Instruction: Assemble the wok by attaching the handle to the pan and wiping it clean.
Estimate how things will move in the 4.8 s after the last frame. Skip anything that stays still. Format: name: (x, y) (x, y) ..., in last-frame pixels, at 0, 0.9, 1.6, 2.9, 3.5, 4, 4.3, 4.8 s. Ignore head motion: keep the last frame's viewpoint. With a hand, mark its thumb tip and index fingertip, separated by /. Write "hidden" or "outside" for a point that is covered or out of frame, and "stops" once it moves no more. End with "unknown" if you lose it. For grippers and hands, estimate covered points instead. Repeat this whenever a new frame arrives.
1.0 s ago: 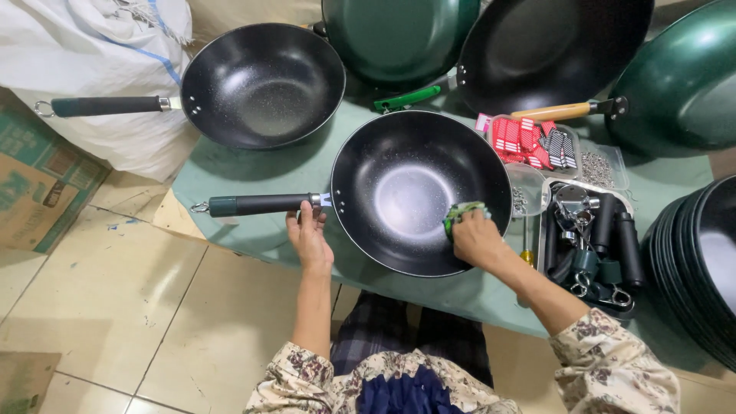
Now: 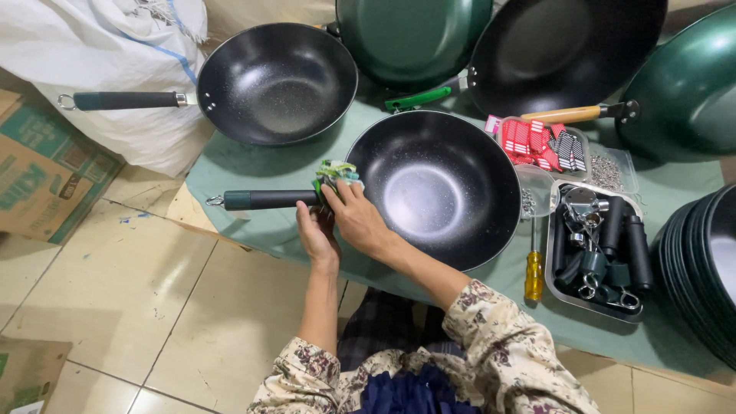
green patterned cloth: (336, 176) (412, 170) (432, 210) (468, 190) (400, 170) (447, 206) (433, 162) (453, 207)
left hand: (298, 200)/(313, 200) (315, 222)/(291, 222) (456, 241)/(447, 221) (484, 215)/(483, 192) (421, 195)/(413, 173) (465, 235)/(460, 214) (455, 185)/(445, 165) (472, 234)/(467, 214)
right hand: (338, 206)/(324, 185) (421, 211)/(402, 178) (490, 225)/(489, 211) (505, 233)/(529, 204) (501, 235)/(528, 203) stops

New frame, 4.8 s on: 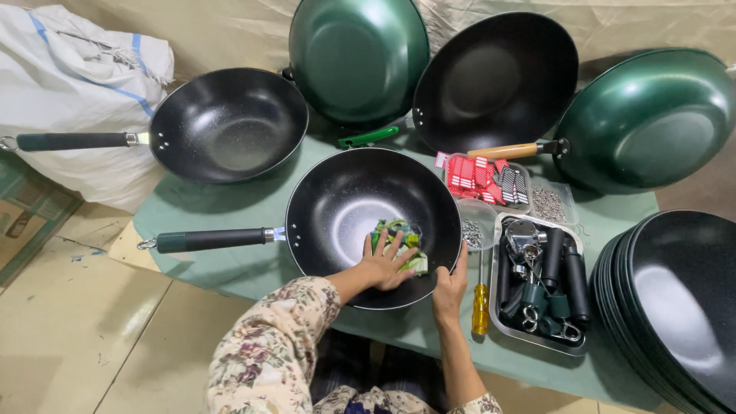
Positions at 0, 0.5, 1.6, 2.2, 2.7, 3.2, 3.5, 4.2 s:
green patterned cloth: (399, 244) (341, 228) (390, 300) (415, 221) (450, 229) (400, 196) (410, 226) (352, 158)
left hand: (416, 270)/(414, 250) (362, 253)/(354, 229) (404, 316)/(406, 298) (431, 242)/(431, 222) (459, 247)/(467, 225) (412, 220)/(414, 200) (413, 254)/(425, 233) (355, 179)/(371, 155)
right hand: (441, 274)/(466, 240) (439, 274)/(464, 242) (442, 275)/(468, 242) (456, 261)/(470, 243) (458, 260)/(462, 245) (455, 262)/(466, 245) stops

